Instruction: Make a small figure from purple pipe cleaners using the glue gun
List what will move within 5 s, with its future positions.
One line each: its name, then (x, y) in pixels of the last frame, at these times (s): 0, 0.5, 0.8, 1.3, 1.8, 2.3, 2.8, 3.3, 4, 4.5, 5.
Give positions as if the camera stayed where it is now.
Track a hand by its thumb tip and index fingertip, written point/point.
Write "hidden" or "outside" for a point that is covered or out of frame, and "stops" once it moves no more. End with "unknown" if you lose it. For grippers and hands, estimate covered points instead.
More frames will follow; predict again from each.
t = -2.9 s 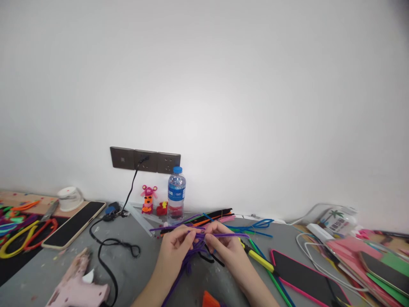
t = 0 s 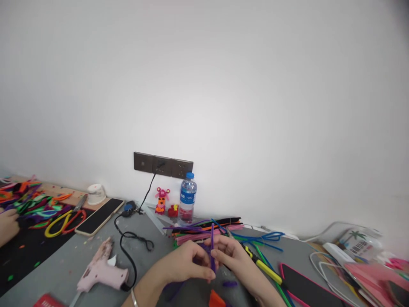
purple pipe cleaner: (213, 253) (210, 259) (211, 249) (212, 244) (212, 245) (211, 246) (205, 244) (205, 243) (207, 250) (207, 246) (207, 245)
left hand: (217, 281)/(212, 284) (205, 284)/(202, 285) (204, 262)/(208, 254) (202, 246)/(204, 245) (201, 246)/(201, 247) (205, 243)/(201, 238) (201, 237)/(201, 241) (204, 241)/(201, 245) (209, 263)/(205, 263) (205, 252)/(204, 246) (203, 248)/(202, 246)
right hand: (211, 253)/(208, 252) (208, 262)/(207, 260) (210, 244)/(212, 247) (211, 239)/(214, 248) (209, 240)/(212, 247) (208, 242)/(211, 251) (205, 244)/(205, 249) (207, 242)/(207, 246) (205, 253)/(204, 250) (208, 241)/(210, 248) (207, 242)/(209, 248)

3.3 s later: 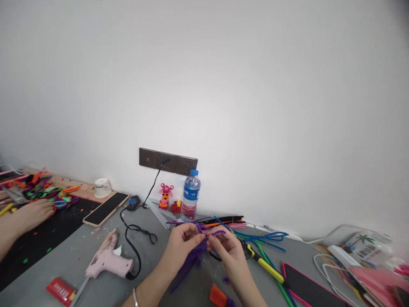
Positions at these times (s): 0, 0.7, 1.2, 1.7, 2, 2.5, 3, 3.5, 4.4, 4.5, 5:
purple pipe cleaner: (208, 235) (210, 242) (209, 239) (210, 238) (209, 237) (204, 233) (198, 227) (199, 230) (203, 242) (204, 246) (207, 253)
left hand: (207, 234)/(204, 238) (211, 254)/(207, 255) (208, 244)/(207, 239) (205, 241)/(205, 239) (206, 236)/(205, 234) (205, 233)/(203, 234) (201, 230)/(199, 226) (200, 227)/(197, 224) (205, 244)/(201, 241) (207, 251)/(201, 244) (209, 259)/(204, 255)
right hand: (210, 235)/(210, 239) (208, 245)/(206, 243) (210, 234)/(212, 241) (210, 235)/(211, 241) (211, 232)/(214, 240) (207, 242)/(204, 249) (206, 245)/(197, 234) (205, 245)/(199, 238) (211, 242)/(209, 245) (209, 244)/(209, 248) (207, 256)/(210, 252)

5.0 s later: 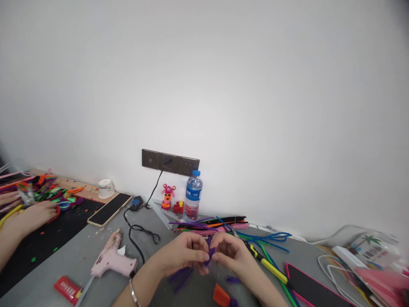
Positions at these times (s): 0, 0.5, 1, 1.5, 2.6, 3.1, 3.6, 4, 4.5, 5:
purple pipe cleaner: (210, 253) (210, 243) (210, 248) (218, 263) (231, 268) stops
purple pipe cleaner: hidden hidden hidden hidden hidden hidden hidden (205, 226) (234, 230) (232, 226)
left hand: (212, 259)/(207, 255) (212, 246)/(209, 253) (210, 254)/(209, 263) (214, 268)/(215, 270) (199, 238)/(201, 244) (199, 241)/(203, 245) (195, 251)/(197, 252) (202, 230)/(202, 237) (226, 273)/(234, 271) (240, 293)/(243, 281)
right hand: (210, 256)/(213, 252) (210, 241)/(214, 244) (212, 247)/(213, 252) (224, 265)/(222, 270) unknown

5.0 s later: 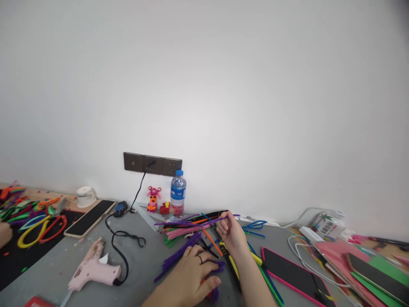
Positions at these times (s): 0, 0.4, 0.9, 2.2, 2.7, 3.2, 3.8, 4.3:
purple pipe cleaner: (212, 263) (212, 265) (187, 231) (190, 232) (188, 235) (192, 245) (198, 258) (203, 269)
purple pipe cleaner: (214, 221) (214, 220) (209, 217) (204, 234) (206, 237) (203, 239) (205, 229) (202, 236)
left hand: (220, 281)/(224, 270) (213, 273)/(214, 274) (186, 234)/(189, 233) (190, 232)/(191, 231) (189, 228)/(190, 233) (192, 238)/(193, 242) (200, 248)/(198, 243) (195, 233)/(191, 242)
right hand: (226, 208)/(223, 217) (222, 210)/(220, 218) (212, 212)/(208, 217) (194, 232)/(200, 237) (195, 237)/(197, 238) (198, 243)/(197, 247) (206, 227)/(207, 231) (194, 239)/(197, 240)

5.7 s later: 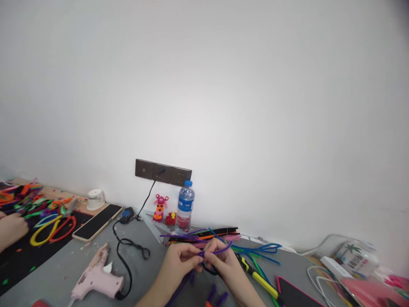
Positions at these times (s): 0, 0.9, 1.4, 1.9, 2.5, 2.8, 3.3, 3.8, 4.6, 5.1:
purple pipe cleaner: (213, 252) (212, 253) (206, 253) (204, 249) (201, 250) (203, 253) (204, 272) (205, 254) (206, 253) (206, 250)
left hand: (206, 258)/(202, 259) (199, 258)/(202, 263) (199, 245)/(195, 249) (199, 245)/(197, 252) (199, 243)/(196, 250) (207, 262)/(203, 265) (207, 298)/(204, 293) (205, 268)/(201, 261) (201, 256)/(203, 256) (197, 254)/(201, 257)
right hand: (206, 252)/(210, 257) (206, 249)/(210, 258) (201, 247)/(202, 256) (200, 249)/(199, 256) (202, 251)/(201, 251) (201, 258)/(202, 264) (201, 290)/(201, 281) (205, 256)/(208, 256) (206, 250)/(209, 255) (208, 248)/(207, 247)

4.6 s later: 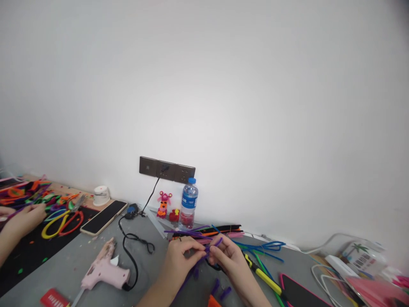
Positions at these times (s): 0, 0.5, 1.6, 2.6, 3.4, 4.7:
purple pipe cleaner: (210, 248) (210, 246) (207, 247) (201, 238) (202, 241) (210, 257)
left hand: (205, 251)/(206, 252) (201, 249)/(204, 252) (202, 249)/(202, 252) (202, 242)/(200, 246) (205, 246)/(203, 247) (211, 263)/(211, 268)
right hand: (210, 245)/(213, 250) (212, 244)/(211, 243) (213, 246)/(218, 250) (206, 253)/(205, 264) (206, 253)/(205, 257) (209, 259)/(208, 257)

